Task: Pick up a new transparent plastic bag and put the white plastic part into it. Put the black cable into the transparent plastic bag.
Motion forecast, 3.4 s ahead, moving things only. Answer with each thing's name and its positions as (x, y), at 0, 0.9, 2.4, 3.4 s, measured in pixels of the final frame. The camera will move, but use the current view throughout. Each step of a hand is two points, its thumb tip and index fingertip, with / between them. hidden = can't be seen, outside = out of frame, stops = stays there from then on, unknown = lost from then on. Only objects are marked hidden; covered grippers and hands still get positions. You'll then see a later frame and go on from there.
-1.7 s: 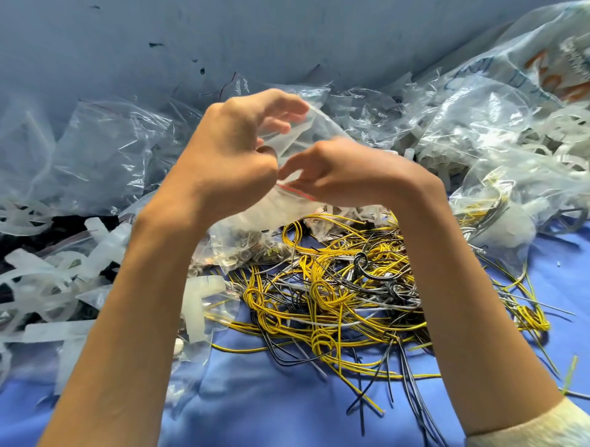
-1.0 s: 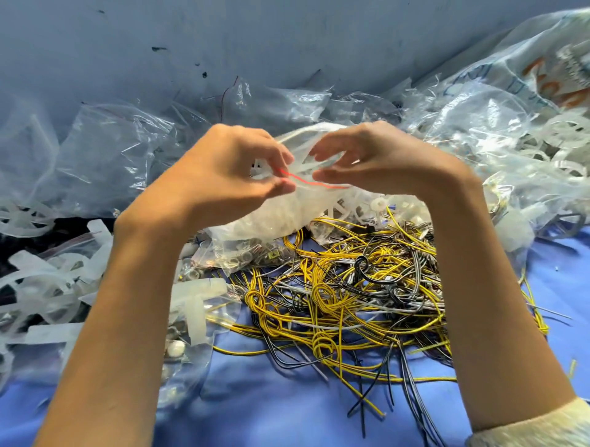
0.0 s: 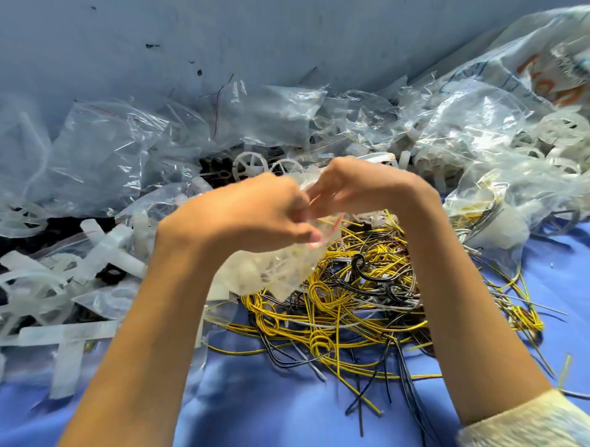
clear zip bag with red stripe: (281, 253) (282, 240) stops
small black part: hidden hidden (362, 217) (357, 234)
left hand: (323, 231)/(290, 236) (298, 227)/(263, 248) (298, 221)/(270, 239) (303, 224)/(278, 239)
right hand: (309, 216)/(300, 220) (363, 207)/(348, 195) (376, 200)/(368, 200) (359, 241)/(347, 227)

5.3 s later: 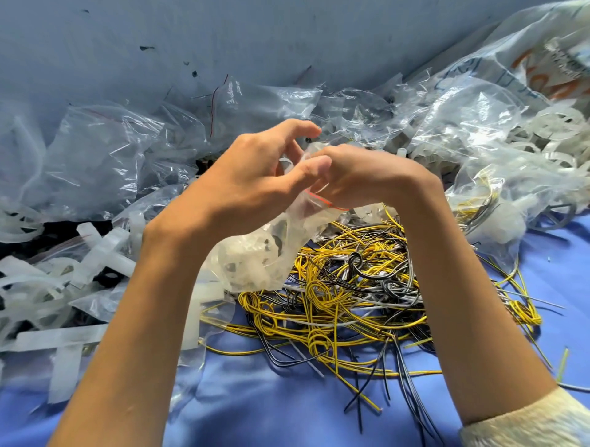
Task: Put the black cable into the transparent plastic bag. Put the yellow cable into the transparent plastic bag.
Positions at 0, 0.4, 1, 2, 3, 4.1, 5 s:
clear zip bag with red stripe: (272, 235) (290, 225) (270, 231) (238, 211) (262, 221) (251, 219) (255, 231)
white plastic part: (245, 260) (253, 260) (231, 263) (203, 240) (218, 254) (215, 254) (221, 254)
yellow cable: hidden hidden hidden hidden (333, 213) (301, 200) (295, 185)
left hand: (332, 154)/(328, 128) (272, 234)/(258, 201) (238, 247)/(214, 225) (205, 211)/(205, 199) (238, 209)/(267, 193) (238, 203)/(250, 186) (279, 182)/(272, 197)

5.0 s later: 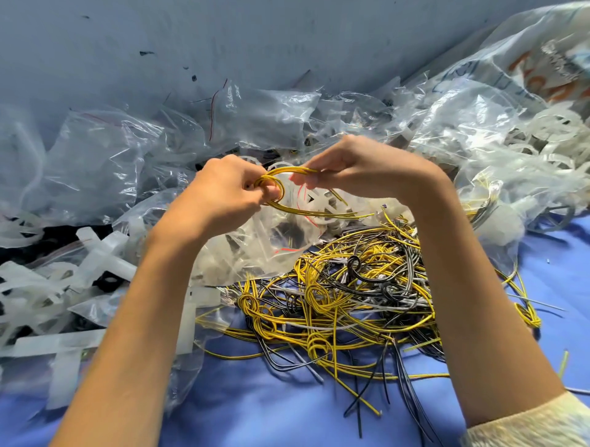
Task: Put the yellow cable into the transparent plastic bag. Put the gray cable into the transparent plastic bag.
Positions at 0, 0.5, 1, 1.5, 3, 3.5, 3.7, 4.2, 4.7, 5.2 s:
clear zip bag with red stripe: (254, 235) (250, 234) (250, 231) (248, 230) (249, 229) (257, 225) (256, 229) (256, 219) stops
yellow cable: (293, 189) (286, 193) (279, 194) (280, 188) (230, 220) (224, 239) (235, 245) (228, 252) stops
left hand: (277, 186)/(271, 201) (263, 174)/(266, 181) (249, 175)/(261, 180) (256, 172)/(257, 185) (256, 147)/(278, 134) (264, 143)/(288, 133) (266, 157)/(283, 145) (260, 195)/(262, 167) (262, 195)/(265, 170) (262, 198)/(269, 173)
right hand: (297, 178)/(293, 184) (292, 195)/(286, 206) (291, 205)/(269, 211) (292, 194)/(294, 217) (267, 201)/(272, 213) (263, 213)/(256, 219) (276, 210)/(277, 222) (358, 215)/(352, 198) (416, 201)/(418, 190) (438, 230)/(428, 217)

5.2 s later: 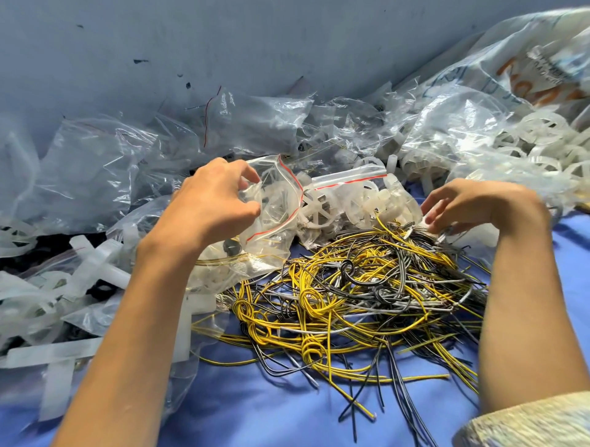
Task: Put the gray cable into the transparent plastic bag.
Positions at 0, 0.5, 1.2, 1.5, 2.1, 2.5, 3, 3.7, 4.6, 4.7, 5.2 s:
clear zip bag with red stripe: (254, 226) (258, 228) (256, 241) (253, 236) (250, 239) (250, 236) (249, 236) (253, 235) (250, 234) (252, 231) (254, 237)
yellow cable: (223, 260) (226, 258) (238, 258) (232, 261) (232, 263) (229, 262) (222, 263) (227, 264) (223, 263) (223, 263) (227, 268)
gray cable: (426, 229) (377, 149) (318, 164) (294, 152) (283, 151) (297, 150) (288, 165) (281, 169) (272, 194) (273, 217) hidden
left hand: (256, 203)/(262, 179) (269, 180)/(266, 164) (305, 184)/(315, 185) (286, 153)/(296, 157) (302, 169)/(306, 168) (314, 171)/(286, 146) (293, 173)/(286, 145) (290, 167)/(275, 162) (252, 166)/(277, 160) (254, 161)/(279, 153) (274, 160)/(300, 151)
right hand: (430, 232)/(420, 220) (400, 162)/(400, 149) (324, 172)/(305, 141) (314, 123)/(323, 115) (273, 159)/(292, 174) (301, 157)/(298, 157) (287, 162)/(279, 167) (279, 199)/(288, 182) (266, 198)/(266, 218) (280, 217)/(281, 237) (254, 220)/(259, 226)

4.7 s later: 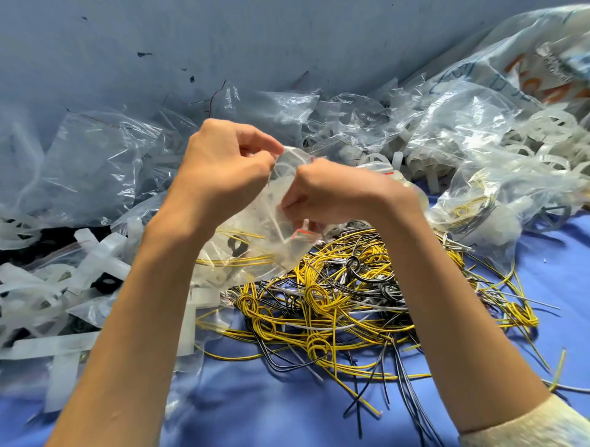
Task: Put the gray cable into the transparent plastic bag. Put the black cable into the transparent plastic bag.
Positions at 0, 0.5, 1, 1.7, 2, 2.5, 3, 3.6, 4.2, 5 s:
clear zip bag with red stripe: (258, 226) (261, 232) (259, 232) (263, 229) (264, 228) (263, 230) (264, 231) (269, 230) (265, 227) (270, 244)
yellow cable: (229, 258) (233, 263) (233, 264) (232, 262) (230, 263) (230, 264) (233, 264) (242, 266) (237, 264) (238, 272)
black cable: (361, 270) (361, 270) (361, 270) (361, 270) (360, 275) (361, 276) (338, 197) (314, 179) (290, 155) (317, 168)
left hand: (262, 155)/(287, 147) (283, 154)/(308, 145) (277, 156)/(304, 150) (256, 180)/(273, 177) (259, 182)/(274, 178) (258, 182)/(274, 179) (272, 177)/(290, 176) (301, 154)/(287, 153) (280, 139)/(282, 140) (323, 204)/(323, 206)
right hand: (286, 212)/(287, 233) (259, 215)/(264, 221) (280, 229)/(274, 227) (342, 244)/(341, 235) (341, 268)/(330, 259) (351, 272)/(330, 265) (330, 180)/(322, 177) (302, 151)/(297, 140) (275, 152)/(265, 140) (312, 178)/(319, 197)

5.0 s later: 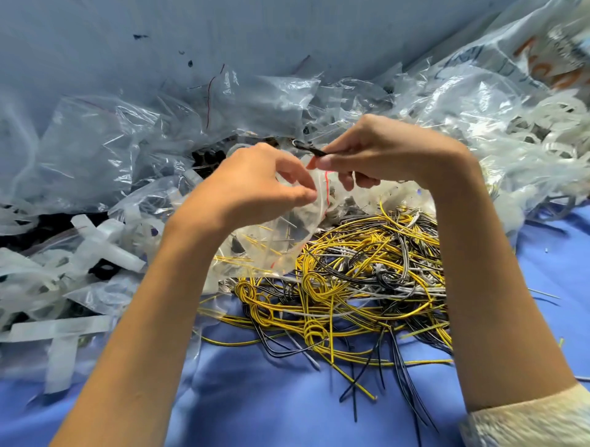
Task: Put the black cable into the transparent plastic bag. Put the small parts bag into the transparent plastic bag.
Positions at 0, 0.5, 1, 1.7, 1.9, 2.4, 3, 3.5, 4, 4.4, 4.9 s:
clear zip bag with red stripe: (267, 230) (266, 221) (259, 214) (251, 207) (258, 206) (241, 204) (242, 203) (240, 204) (253, 209) (259, 227) (270, 232)
yellow cable: (235, 258) (234, 254) (228, 252) (212, 251) (205, 249) (195, 244) (193, 244) (193, 245) (200, 249) (222, 261) (182, 233)
gray cable: (285, 195) (288, 195) (268, 204) (235, 218) (238, 209) (241, 215) (242, 212) (242, 213) (258, 200) hidden hidden
black cable: (315, 152) (301, 174) (253, 204) (240, 234) (231, 230) (226, 231) (225, 229) (224, 229) (230, 230) (246, 234) hidden
small clear bag of metal parts: hidden hidden hidden hidden (349, 203) (349, 203) (315, 211) (303, 197) (326, 158) (328, 137) (311, 133)
left hand: (321, 190)/(321, 192) (275, 151)/(298, 145) (281, 131)/(302, 119) (260, 115)/(281, 109) (239, 149)/(282, 137) (206, 157)/(231, 141) (208, 154)/(232, 140) (215, 154)/(237, 141) (258, 156)/(278, 148) (349, 148)/(316, 118) (330, 162)/(316, 155)
right hand: (311, 163)/(318, 183) (306, 180)/(307, 191) (290, 203)/(281, 207) (255, 203)/(256, 210) (291, 148)/(274, 157) (307, 216)/(297, 171) (291, 195)/(280, 168) (285, 213)/(270, 214) (318, 122)/(316, 100) (337, 85)/(322, 55) (338, 81)/(324, 69)

